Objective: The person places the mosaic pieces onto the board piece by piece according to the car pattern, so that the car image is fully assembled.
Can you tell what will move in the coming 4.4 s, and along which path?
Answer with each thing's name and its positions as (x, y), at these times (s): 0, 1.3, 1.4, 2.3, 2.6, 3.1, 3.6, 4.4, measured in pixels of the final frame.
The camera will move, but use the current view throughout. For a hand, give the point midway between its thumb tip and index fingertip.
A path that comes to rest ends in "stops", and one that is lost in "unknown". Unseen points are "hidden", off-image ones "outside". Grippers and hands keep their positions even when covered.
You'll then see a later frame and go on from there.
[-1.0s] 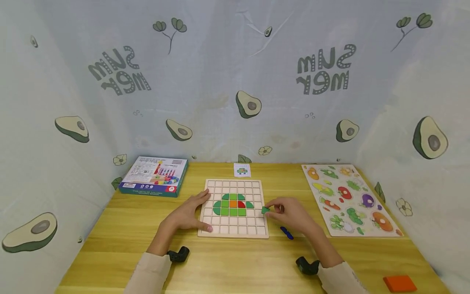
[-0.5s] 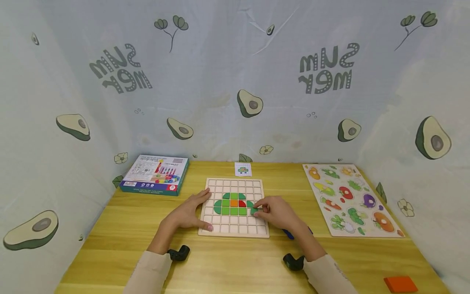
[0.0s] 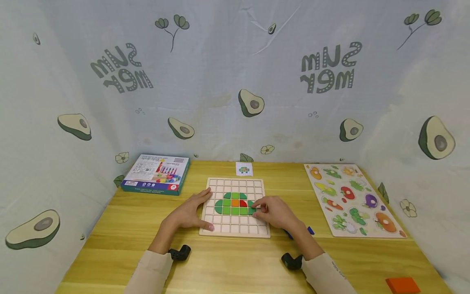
blue semicircle mosaic piece: (286, 230) (286, 230) (286, 230) (285, 224) (280, 218) (260, 214) (238, 214) (226, 217)
right hand: (261, 213) (280, 214) (284, 216) (294, 227) (289, 222) (270, 218) (247, 219) (234, 219)

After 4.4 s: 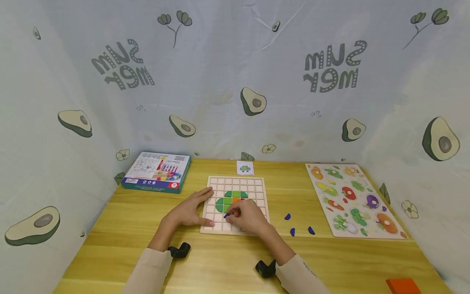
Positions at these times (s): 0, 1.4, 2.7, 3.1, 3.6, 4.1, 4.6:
blue semicircle mosaic piece: (288, 216) hidden (286, 217) (283, 213) (269, 210) (249, 212) (233, 218)
right hand: (234, 218) (274, 212) (296, 220) (293, 217) (278, 214) (258, 216) (242, 221)

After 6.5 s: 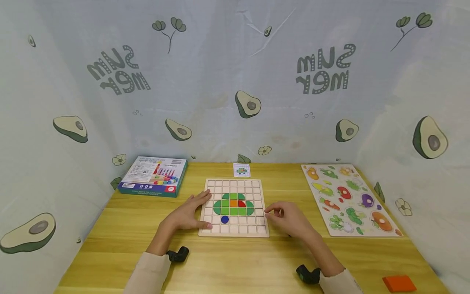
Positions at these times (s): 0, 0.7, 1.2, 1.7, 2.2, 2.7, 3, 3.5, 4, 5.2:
blue semicircle mosaic piece: (290, 232) (290, 232) (289, 231) (285, 223) (275, 220) (276, 219) (276, 219) (263, 213) (245, 217) (242, 218)
right hand: (274, 216) (305, 224) (297, 233) (295, 226) (285, 220) (285, 220) (284, 221) (272, 215) (253, 220) (262, 215)

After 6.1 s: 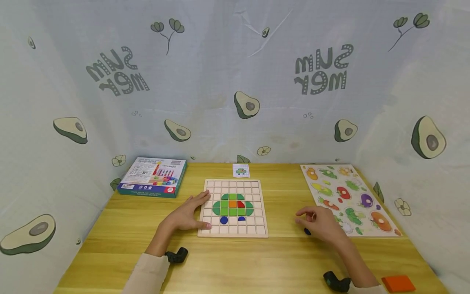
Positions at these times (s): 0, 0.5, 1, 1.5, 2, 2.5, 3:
blue semicircle mosaic piece: (307, 231) (307, 231) (300, 231) (294, 226) (277, 218) (256, 217) (244, 220)
right hand: (305, 220) (317, 232) (309, 230) (302, 231) (286, 222) (265, 222) (253, 224)

